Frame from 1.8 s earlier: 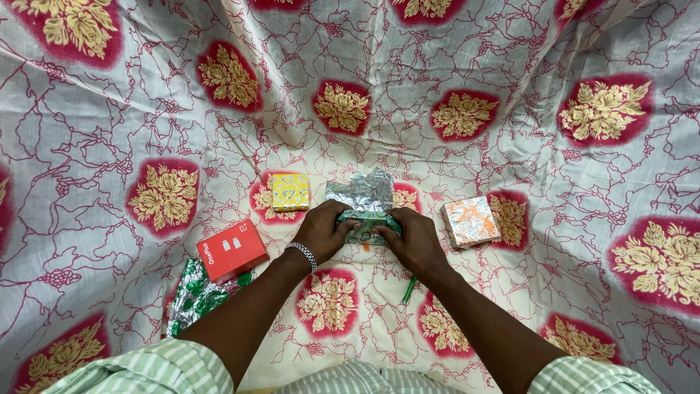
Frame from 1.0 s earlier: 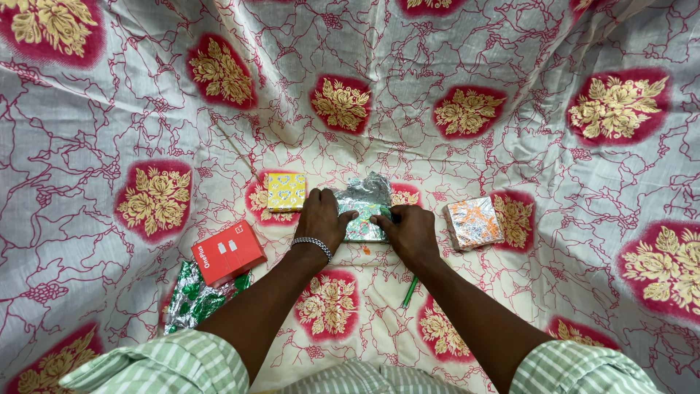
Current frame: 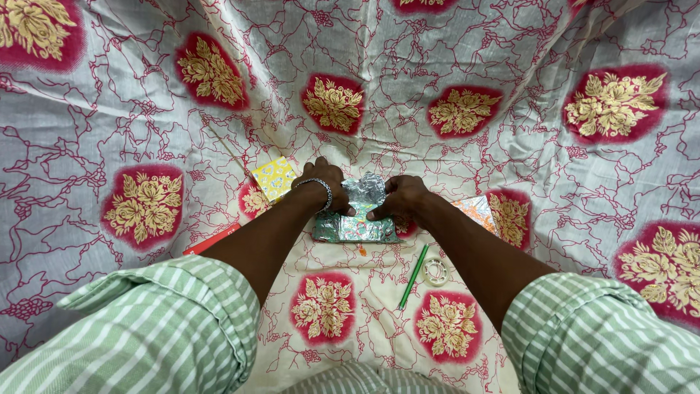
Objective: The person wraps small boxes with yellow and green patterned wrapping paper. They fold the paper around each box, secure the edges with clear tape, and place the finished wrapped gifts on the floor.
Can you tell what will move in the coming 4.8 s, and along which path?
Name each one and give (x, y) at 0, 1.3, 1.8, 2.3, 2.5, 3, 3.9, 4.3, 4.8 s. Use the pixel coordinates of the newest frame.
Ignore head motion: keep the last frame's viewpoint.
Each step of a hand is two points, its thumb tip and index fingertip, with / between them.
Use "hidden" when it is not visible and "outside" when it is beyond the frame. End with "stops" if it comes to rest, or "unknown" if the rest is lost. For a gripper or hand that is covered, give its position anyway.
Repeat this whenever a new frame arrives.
box in green patterned foil wrapping paper: (361, 219) (363, 227) (360, 231) (363, 236) (363, 237) (364, 238) (364, 240) (366, 237) (367, 232)
left hand: (353, 217)/(337, 180) (341, 212)/(346, 206) (341, 218)/(346, 210) (346, 256)/(353, 219) (347, 255)/(353, 225) (349, 256)/(353, 229) (356, 257)/(358, 239) (355, 256)/(359, 238) (348, 249)/(356, 228)
right hand: (370, 218)/(385, 201) (372, 214)/(378, 206) (381, 225)/(366, 212) (383, 230)/(367, 215) (376, 233)/(368, 218) (382, 241)/(371, 223) (392, 261)/(375, 233) (388, 259)/(376, 232) (388, 242)/(375, 220)

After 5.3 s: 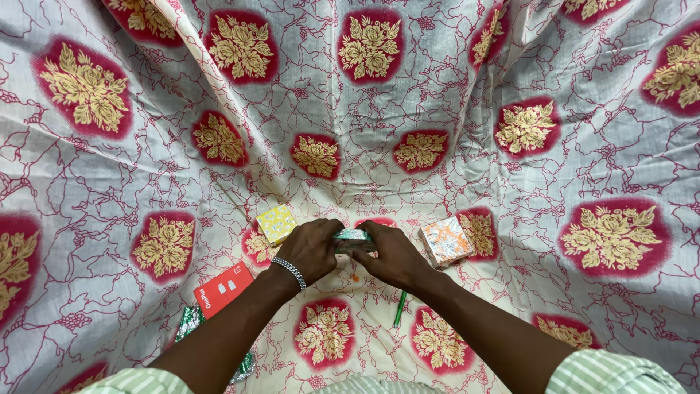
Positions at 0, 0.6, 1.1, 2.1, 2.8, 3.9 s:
box in green patterned foil wrapping paper: (352, 240) (365, 260) (367, 243) (382, 244) (364, 247) (351, 256)
left hand: (334, 240)/(337, 233) (354, 250)/(352, 245) (346, 228)/(352, 235) (365, 238)/(367, 236) (316, 170)/(315, 149) (346, 233)/(345, 241)
right hand: (355, 253)/(360, 236) (381, 258)/(384, 247) (392, 214)/(391, 215) (396, 234)/(391, 233) (370, 247)/(371, 238) (369, 266)/(362, 244)

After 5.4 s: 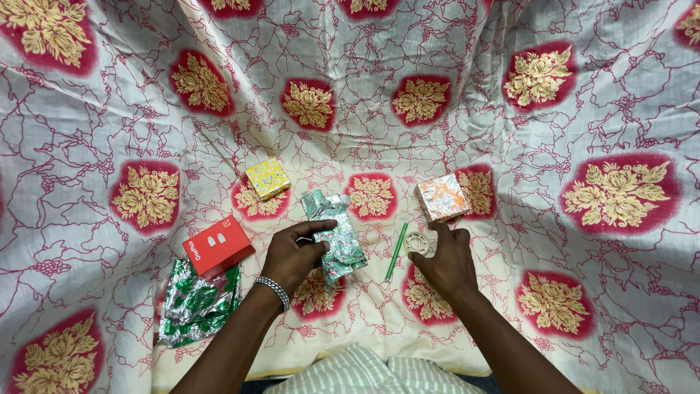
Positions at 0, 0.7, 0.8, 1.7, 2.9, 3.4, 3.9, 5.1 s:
box in green patterned foil wrapping paper: (337, 235) (340, 201) (342, 194) (346, 186) (354, 178) (343, 167) (347, 172) (356, 162)
roll of clear tape: (418, 245) (385, 205) (395, 201) (376, 191) (381, 197) (405, 189) (385, 193) (398, 192)
green pen: (396, 252) (370, 204) (372, 208) (394, 249) stops
left hand: (327, 248)/(335, 226) (331, 213)/(343, 188) (331, 206)/(341, 182) (339, 201)/(352, 173) (352, 197)/(360, 162) (333, 187)/(343, 150) (335, 198)/(352, 159) (356, 188)/(346, 186)
right hand: (412, 256)/(433, 225) (386, 212)/(376, 185) (389, 206)/(387, 189) (368, 200)/(365, 188) (369, 206)/(369, 193) (386, 198)/(397, 173) (393, 196)/(371, 186) (372, 189)/(383, 179)

